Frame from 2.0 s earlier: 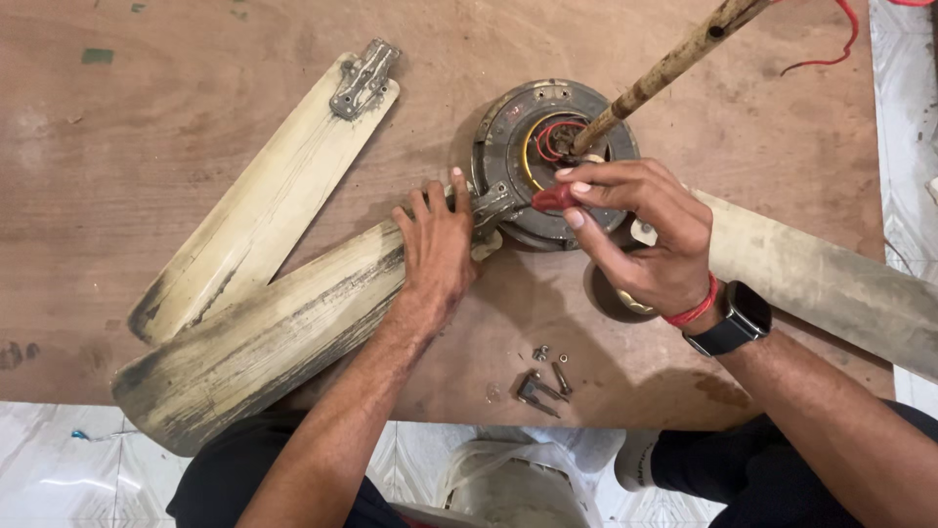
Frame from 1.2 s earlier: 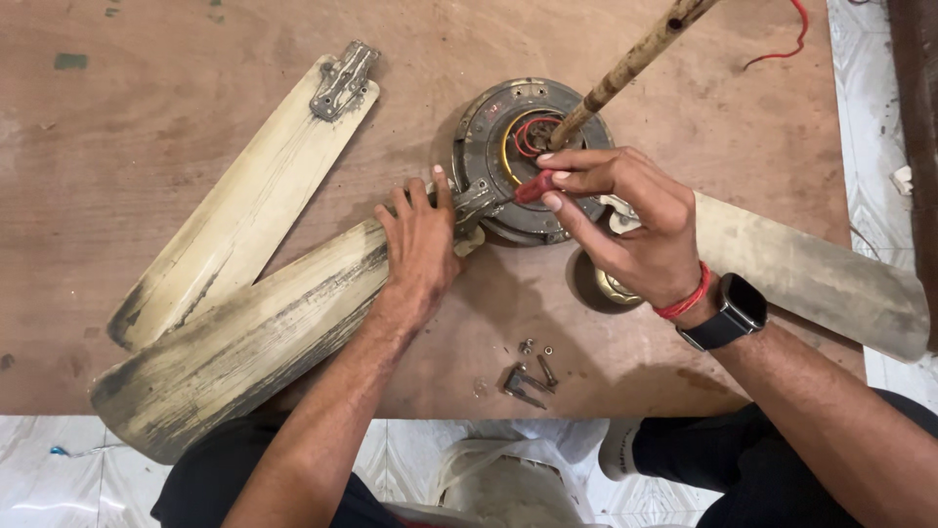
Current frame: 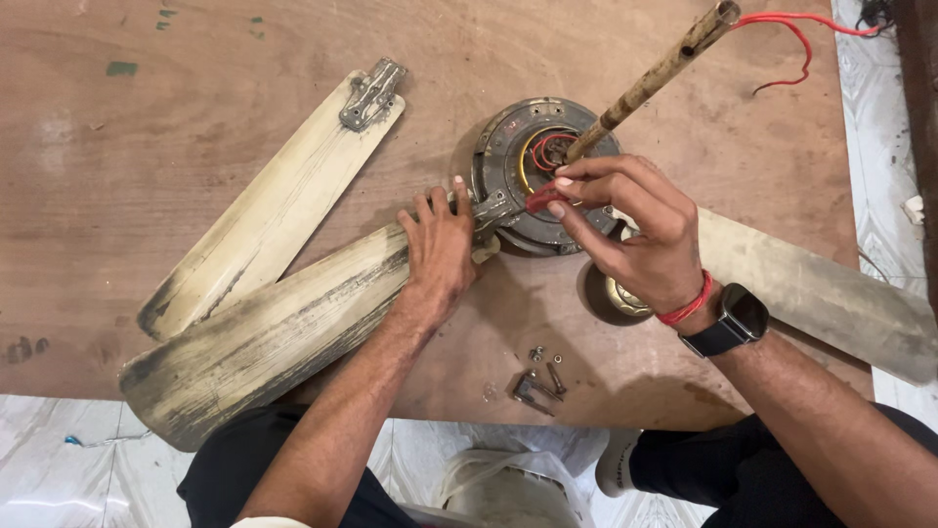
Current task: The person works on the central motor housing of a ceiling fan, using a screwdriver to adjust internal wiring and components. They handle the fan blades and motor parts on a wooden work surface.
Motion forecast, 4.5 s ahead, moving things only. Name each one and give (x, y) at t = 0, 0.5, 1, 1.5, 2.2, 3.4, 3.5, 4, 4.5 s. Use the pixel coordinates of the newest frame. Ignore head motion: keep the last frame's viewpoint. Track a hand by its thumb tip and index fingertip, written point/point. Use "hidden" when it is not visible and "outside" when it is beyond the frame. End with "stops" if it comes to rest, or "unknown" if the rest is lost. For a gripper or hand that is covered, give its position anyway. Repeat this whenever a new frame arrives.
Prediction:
left hand: (491, 254)/(455, 179) (477, 269)/(457, 181) (493, 260)/(455, 182) (488, 262)/(456, 179) (484, 263)/(454, 179) (484, 262)/(457, 180) (493, 256)/(456, 178) (474, 265)/(455, 179) (489, 258)/(454, 178)
right hand: (559, 204)/(573, 195) (567, 199)/(575, 174) (559, 204)/(575, 186) (565, 199)/(583, 186) (563, 200)/(575, 191) (562, 205)/(583, 190) (564, 199)/(575, 179) (566, 200)/(581, 185) (562, 197)/(580, 189)

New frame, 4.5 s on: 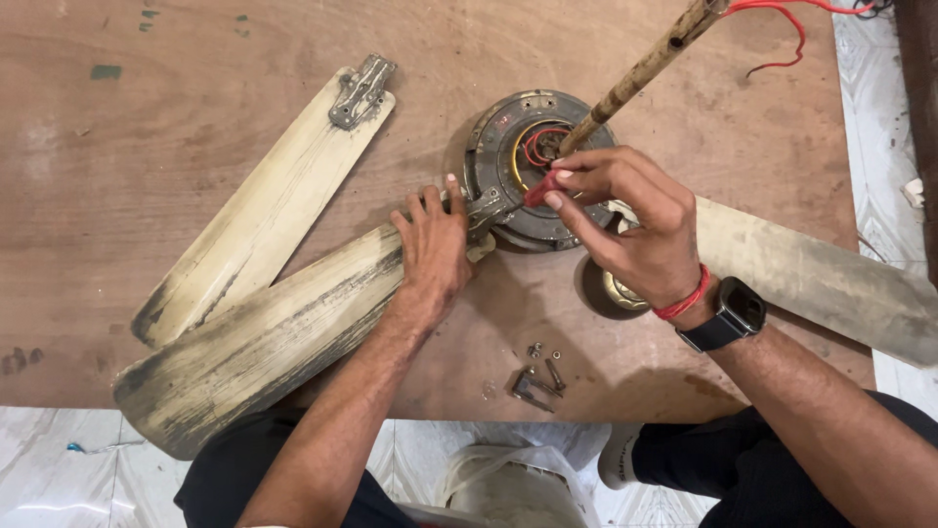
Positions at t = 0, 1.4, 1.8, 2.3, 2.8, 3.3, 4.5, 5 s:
left hand: (485, 257)/(447, 178) (481, 261)/(447, 178) (472, 266)/(447, 180) (481, 260)/(446, 179) (466, 263)/(446, 179) stops
right hand: (554, 196)/(573, 187) (548, 204)/(562, 184) (548, 210)/(550, 186) (555, 208)/(560, 182) (550, 209)/(555, 180) (552, 205)/(556, 162) (556, 217)/(527, 188) (551, 210)/(534, 182)

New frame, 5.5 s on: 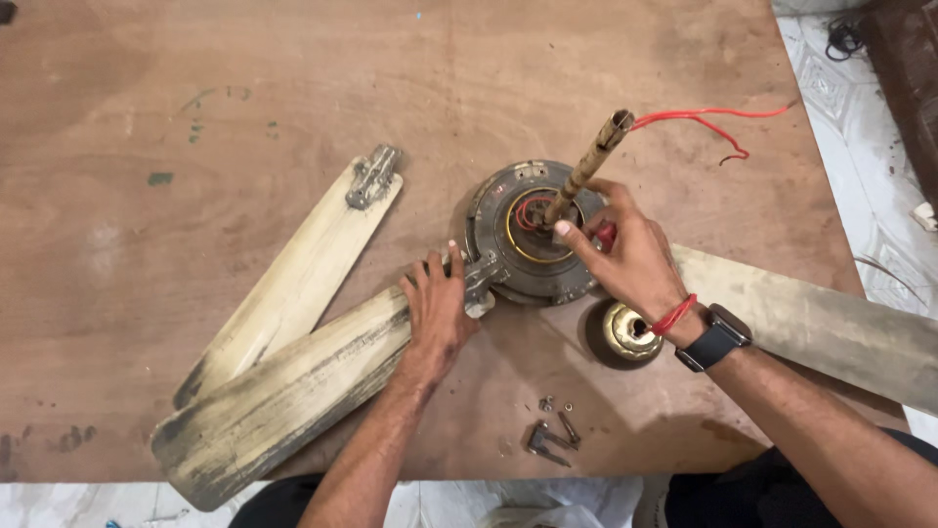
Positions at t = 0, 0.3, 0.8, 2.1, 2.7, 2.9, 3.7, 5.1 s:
red-handled screwdriver: (604, 235) (604, 226) (597, 229) (600, 246) (663, 288) (662, 285) (647, 280) (645, 274)
right hand: (565, 230)/(590, 190) (567, 216)/(573, 187) (567, 216)/(586, 208) (556, 252)/(580, 231) (549, 276)/(562, 270) (549, 274)/(567, 274) (549, 270)/(564, 270) (556, 272)/(556, 267)

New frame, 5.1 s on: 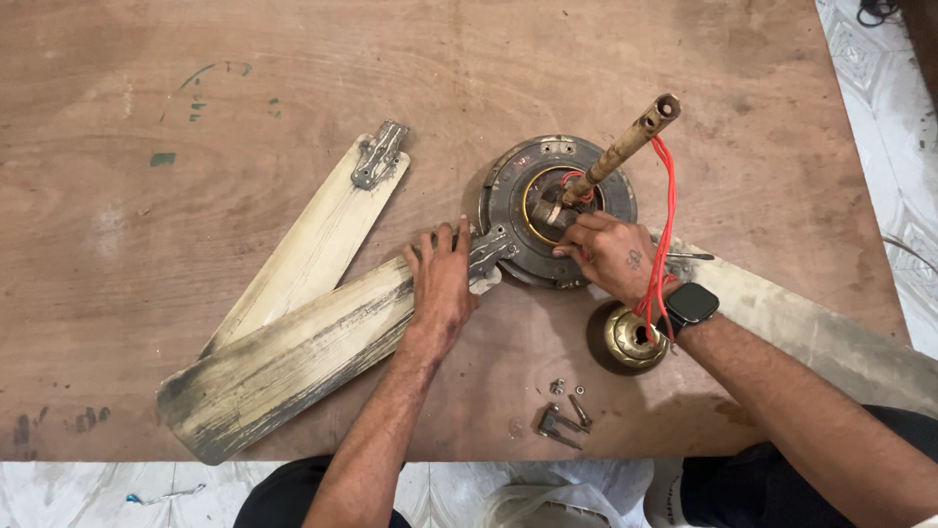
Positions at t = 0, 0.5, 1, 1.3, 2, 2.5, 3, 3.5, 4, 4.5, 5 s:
red-handled screwdriver: (663, 255) (669, 256) (672, 254) (672, 258) (653, 338) (647, 332) (555, 246) (524, 237) stops
left hand: (474, 307)/(462, 219) (473, 306)/(463, 218) (472, 303)/(463, 218) (477, 307)/(463, 219) (490, 306)/(458, 218) (493, 309)/(460, 222) (464, 294)/(451, 221) stops
right hand: (568, 251)/(568, 246) (566, 251)/(571, 247) (565, 251)/(570, 245) (561, 251)/(568, 243) (574, 376)/(564, 373) (554, 362)/(550, 355) (531, 249)/(518, 237) (504, 238)/(491, 226) stops

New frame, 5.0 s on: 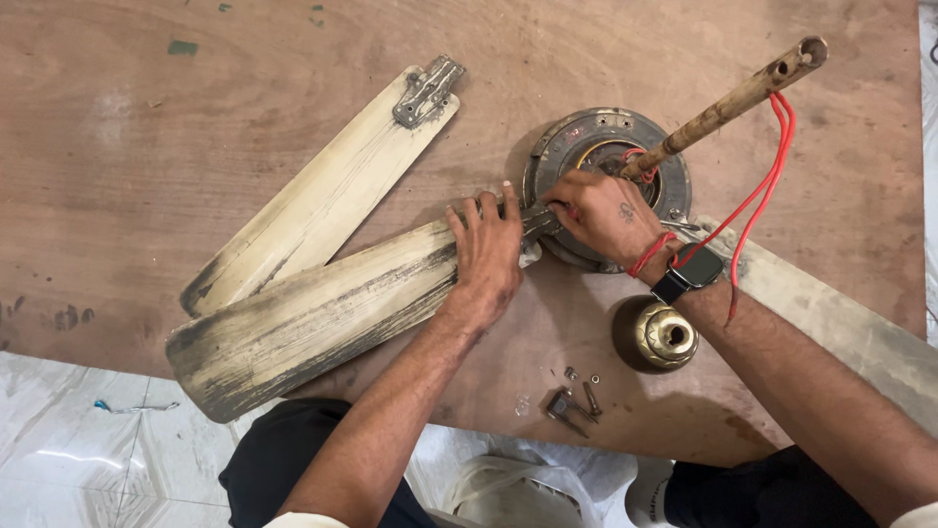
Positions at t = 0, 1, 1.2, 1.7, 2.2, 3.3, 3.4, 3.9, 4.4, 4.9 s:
red-handled screwdriver: (573, 211) (570, 210) (570, 208) (579, 205) (588, 202) (718, 187) (712, 188) (703, 198) (658, 212) (660, 212)
worn cream fan blade: (344, 307) (347, 304) (347, 303) (344, 305) (345, 300) (346, 279) stops
left hand: (501, 264)/(503, 186) (500, 262)/(526, 195) (499, 261)/(526, 191) (497, 259)/(531, 192) (501, 258)/(532, 187) (496, 267)/(499, 185) stops
right hand: (562, 214)/(547, 199) (552, 210)/(555, 199) (552, 210)/(556, 200) (550, 205)/(555, 197) (562, 213)/(570, 199) (661, 167)/(681, 154) (665, 161)/(680, 150) (636, 203)/(678, 160) (597, 243)/(658, 161) (598, 237)/(668, 160)

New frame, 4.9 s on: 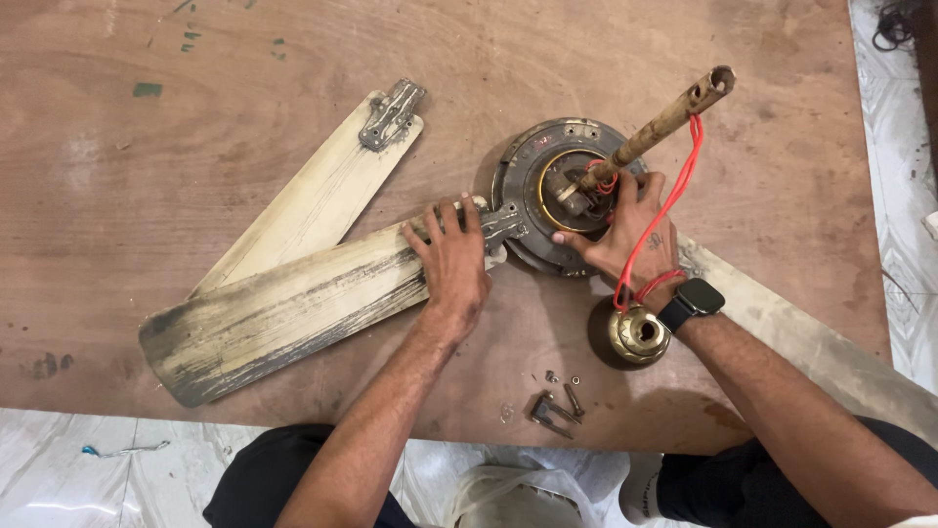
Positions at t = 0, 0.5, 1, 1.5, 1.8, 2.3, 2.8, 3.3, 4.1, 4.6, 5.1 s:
red-handled screwdriver: (613, 214) (613, 215) (613, 215) (613, 213) (613, 213) (615, 213) (629, 231) (556, 223) (617, 219) stops
worn cream fan blade: (317, 299) (319, 307) (321, 311) (318, 305) (319, 304) (317, 303) (321, 316) stops
left hand: (455, 270)/(461, 192) (464, 272)/(462, 194) (457, 265)/(465, 195) (458, 269)/(466, 196) (460, 269)/(466, 196) (457, 267)/(467, 196) (479, 265)/(466, 199) (476, 264)/(466, 200) (477, 268)/(466, 199) (475, 271)/(465, 199) (494, 261)/(466, 198)
right hand: (558, 240)/(616, 166) (558, 237)/(614, 162) (558, 241)/(616, 163) (558, 239)/(611, 162) (560, 238)/(613, 161) (560, 239)/(610, 161) (627, 232)/(626, 213) (527, 223)/(520, 212) (526, 204)/(511, 203) (511, 213)/(509, 207) (509, 211)/(510, 203)

